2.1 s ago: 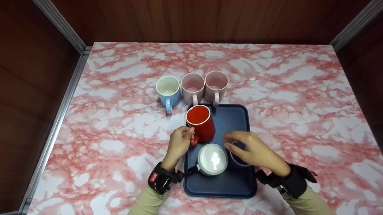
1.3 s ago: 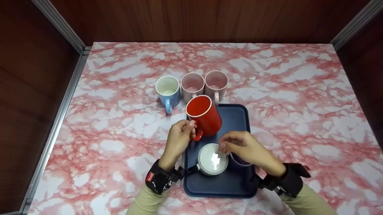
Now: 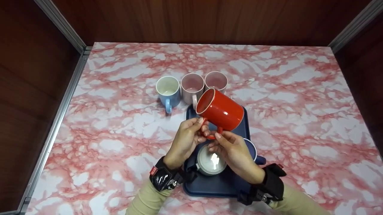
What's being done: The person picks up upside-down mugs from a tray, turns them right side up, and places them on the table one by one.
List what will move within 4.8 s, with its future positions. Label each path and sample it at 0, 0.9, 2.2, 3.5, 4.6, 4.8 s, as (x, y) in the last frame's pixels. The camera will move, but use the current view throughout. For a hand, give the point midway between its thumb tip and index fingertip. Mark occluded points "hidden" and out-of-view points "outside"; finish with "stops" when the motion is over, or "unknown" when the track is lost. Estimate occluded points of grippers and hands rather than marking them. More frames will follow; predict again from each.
red mug: (220, 110) (226, 109) (246, 103) (254, 89) (239, 87) (238, 87)
left hand: (208, 120) (216, 123) (196, 117) (174, 127) stops
right hand: (216, 133) (227, 133) (253, 124) (259, 103) (243, 98) (242, 99)

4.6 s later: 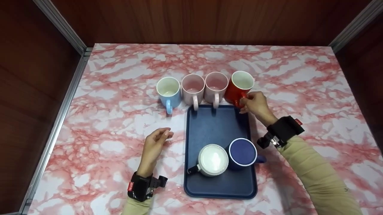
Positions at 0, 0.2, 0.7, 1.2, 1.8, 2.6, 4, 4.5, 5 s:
left hand: (172, 129) (172, 129) (174, 128) (176, 128) (189, 128) (207, 132) (228, 147) stops
right hand: (244, 99) (242, 99) (242, 99) (246, 103) (258, 119) (257, 139) (260, 158) stops

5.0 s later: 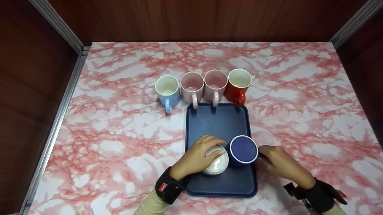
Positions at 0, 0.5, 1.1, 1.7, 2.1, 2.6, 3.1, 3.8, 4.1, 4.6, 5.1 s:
navy blue mug: (243, 151) (244, 147) (251, 134) (246, 123) (244, 116) (239, 117) (236, 116) stops
left hand: (229, 146) (224, 142) (221, 142) (230, 147) (234, 145) (232, 140) (230, 137) (230, 136) (230, 136) (230, 135) (234, 136)
right hand: (260, 157) (263, 153) (267, 145) (260, 138) (254, 134) (249, 135) (244, 134) (244, 135) (244, 135) (241, 136) (239, 137)

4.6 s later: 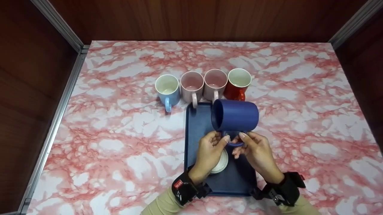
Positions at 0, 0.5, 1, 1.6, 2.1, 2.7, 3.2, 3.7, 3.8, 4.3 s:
navy blue mug: (235, 116) (235, 116) (235, 117) (237, 119) (241, 120) (253, 116) (263, 112) (263, 107) (264, 107) (264, 100)
left hand: (230, 134) (234, 135) (234, 133) (236, 135) (241, 135) (254, 128) (264, 120) (265, 113) stops
right hand: (241, 135) (238, 136) (238, 138) (244, 140) (260, 136) (287, 130) (292, 130) stops

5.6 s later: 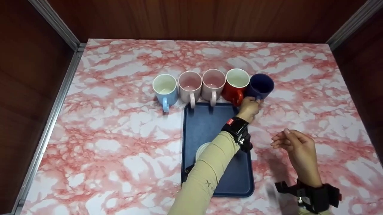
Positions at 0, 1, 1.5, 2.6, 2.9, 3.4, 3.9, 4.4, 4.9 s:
white ribbed mug with black handle: (210, 158) (210, 158) (210, 158) (210, 158) (210, 158) (211, 159) (211, 158) (215, 155) (215, 148)
left hand: (261, 98) (269, 102) (274, 117) (222, 130) (206, 146) (197, 167) (199, 166) (205, 163) (208, 156)
right hand: (284, 131) (282, 130) (279, 130) (259, 133) (254, 135) (251, 139) (250, 143) (246, 149) (238, 162)

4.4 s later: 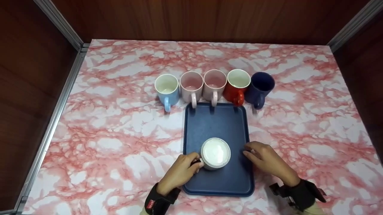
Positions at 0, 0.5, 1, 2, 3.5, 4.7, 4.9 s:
white ribbed mug with black handle: (215, 154) (216, 147) (215, 142) (226, 133) (233, 133) (271, 124) (277, 122)
left hand: (205, 162) (208, 155) (208, 150) (218, 145) (225, 148) (209, 136) (202, 134)
right hand: (247, 149) (238, 161) (224, 168) (224, 155) (238, 156) (276, 145) (282, 141)

